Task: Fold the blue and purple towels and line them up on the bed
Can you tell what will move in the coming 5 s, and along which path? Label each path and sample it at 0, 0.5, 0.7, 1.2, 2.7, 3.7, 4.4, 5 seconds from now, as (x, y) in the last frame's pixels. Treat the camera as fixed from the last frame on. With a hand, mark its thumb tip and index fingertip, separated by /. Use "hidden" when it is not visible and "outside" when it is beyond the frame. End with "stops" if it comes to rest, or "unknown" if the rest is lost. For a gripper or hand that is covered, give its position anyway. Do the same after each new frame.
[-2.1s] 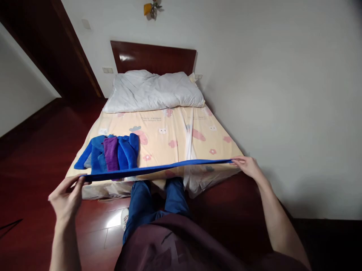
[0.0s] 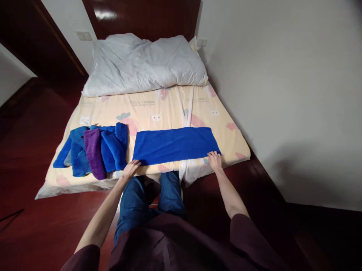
left hand: (137, 166)/(142, 166) (136, 169)/(141, 169) (139, 166)/(143, 168) (166, 154)/(167, 146) (167, 154)/(167, 146) (159, 156)/(158, 148) (158, 154)/(156, 146) (175, 142)/(174, 136)
right hand: (209, 157)/(207, 154) (211, 161)/(207, 160) (207, 161)/(207, 159) (167, 150)/(167, 143) (210, 146)/(214, 143) (183, 149)/(183, 143) stops

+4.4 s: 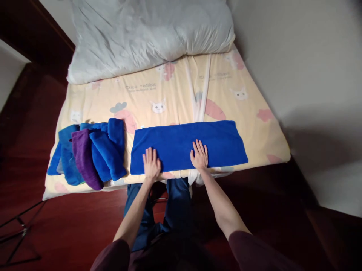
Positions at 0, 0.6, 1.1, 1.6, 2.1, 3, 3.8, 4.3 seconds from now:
blue towel: (188, 146) (191, 145) (190, 145) (184, 147) (180, 147) (178, 147) (179, 147) (181, 148)
left hand: (161, 158)/(158, 148) (182, 142)/(181, 133) (149, 134)/(145, 127) (169, 154)/(169, 144) (167, 153)/(168, 143) (168, 153)/(168, 142) (167, 154)/(168, 143) (160, 161)/(159, 151)
right hand: (193, 151)/(193, 141) (194, 150)/(195, 140) (194, 150)/(195, 140) (194, 149)/(194, 139) (172, 144)/(172, 136) (222, 123)/(224, 117) (230, 147)/(235, 140) (220, 157)/(223, 149)

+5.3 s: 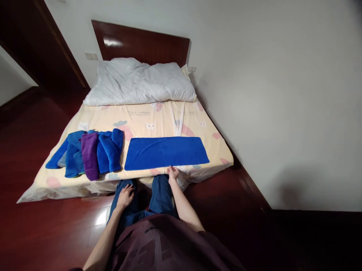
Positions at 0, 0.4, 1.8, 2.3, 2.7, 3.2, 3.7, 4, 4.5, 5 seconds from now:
blue towel: (166, 152) (167, 151) (167, 152) (167, 148) (168, 134) (143, 120) (131, 145) (134, 167) (142, 151) (145, 130)
left hand: (132, 192)/(135, 190) (150, 159)/(153, 159) (168, 135)/(169, 135) (165, 126)/(167, 125) (152, 108)/(153, 109) (98, 80)/(97, 76) (82, 124)/(82, 119) (92, 156)/(94, 151) (116, 124)/(113, 123) (121, 136)/(119, 133)
right hand: (171, 163)/(171, 165) (171, 163)/(171, 166) (172, 165)/(171, 167) (176, 162)/(177, 162) (194, 136)/(196, 135) (186, 95)/(189, 92) (179, 131)/(183, 126) (178, 155)/(181, 149) (167, 125)/(172, 123) (169, 136)/(170, 134)

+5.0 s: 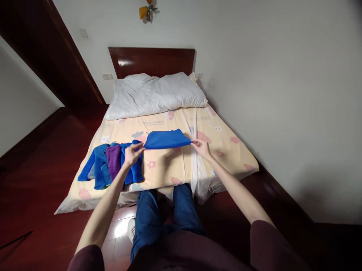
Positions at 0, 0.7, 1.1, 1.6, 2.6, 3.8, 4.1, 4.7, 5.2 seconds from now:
blue towel: (167, 139) (166, 160) (167, 168) (167, 167) (167, 168) (169, 161) stops
left hand: (145, 147)/(143, 143) (148, 178)/(148, 178) (148, 188)/(147, 189) (151, 160)/(149, 159) (150, 150)/(151, 150) (153, 143)/(154, 144) (152, 143)/(153, 144) (164, 148)/(161, 144) (158, 156)/(155, 150)
right hand: (191, 143)/(191, 141) (184, 172)/(186, 172) (187, 181)/(189, 181) (180, 158)/(181, 161) (178, 147)/(177, 147) (181, 141)/(181, 144) stops

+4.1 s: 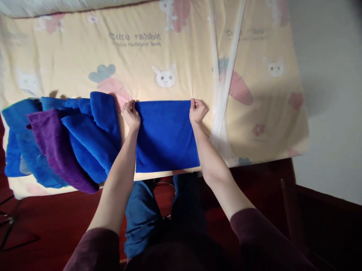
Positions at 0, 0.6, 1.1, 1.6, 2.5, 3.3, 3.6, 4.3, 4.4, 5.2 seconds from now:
blue towel: (166, 135) (167, 137) (166, 136) (164, 138) (165, 136) (168, 138) (166, 143) (165, 149) (165, 148) (166, 153)
left hand: (132, 102)/(135, 101) (157, 116)/(152, 103) (146, 132)/(139, 119) (145, 131)/(139, 118) (146, 131)/(139, 118) (167, 153)/(164, 138) (146, 169)/(139, 155) (137, 184)/(140, 173) (138, 178)/(143, 168) (135, 182)/(143, 174)
right hand: (194, 98)/(191, 102) (193, 98)/(190, 103) (192, 98)/(190, 103) (157, 122)/(157, 109) (179, 136)/(182, 122) (171, 154)/(171, 140) (182, 159)/(185, 145) (196, 174)/(191, 165) (192, 173)/(187, 163) (197, 174)/(190, 170)

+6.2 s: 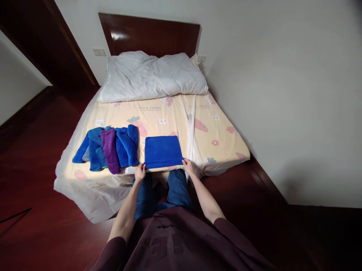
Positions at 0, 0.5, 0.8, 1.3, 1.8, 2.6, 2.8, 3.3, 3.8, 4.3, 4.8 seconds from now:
left hand: (145, 164)/(146, 167) (146, 163)/(146, 166) (145, 163)/(146, 166) (147, 165)/(145, 161) (152, 169)/(154, 160) (147, 173)/(153, 167) (146, 174)/(152, 166) (144, 171)/(149, 165) (147, 164)/(147, 164) (146, 163)/(146, 162) (149, 167)/(150, 161)
right hand: (182, 159)/(183, 164) (183, 159)/(181, 162) (183, 159)/(182, 162) (182, 160)/(183, 156) (175, 166)/(173, 159) (183, 168)/(176, 164) (183, 168)/(177, 163) (183, 166)/(179, 162) unknown

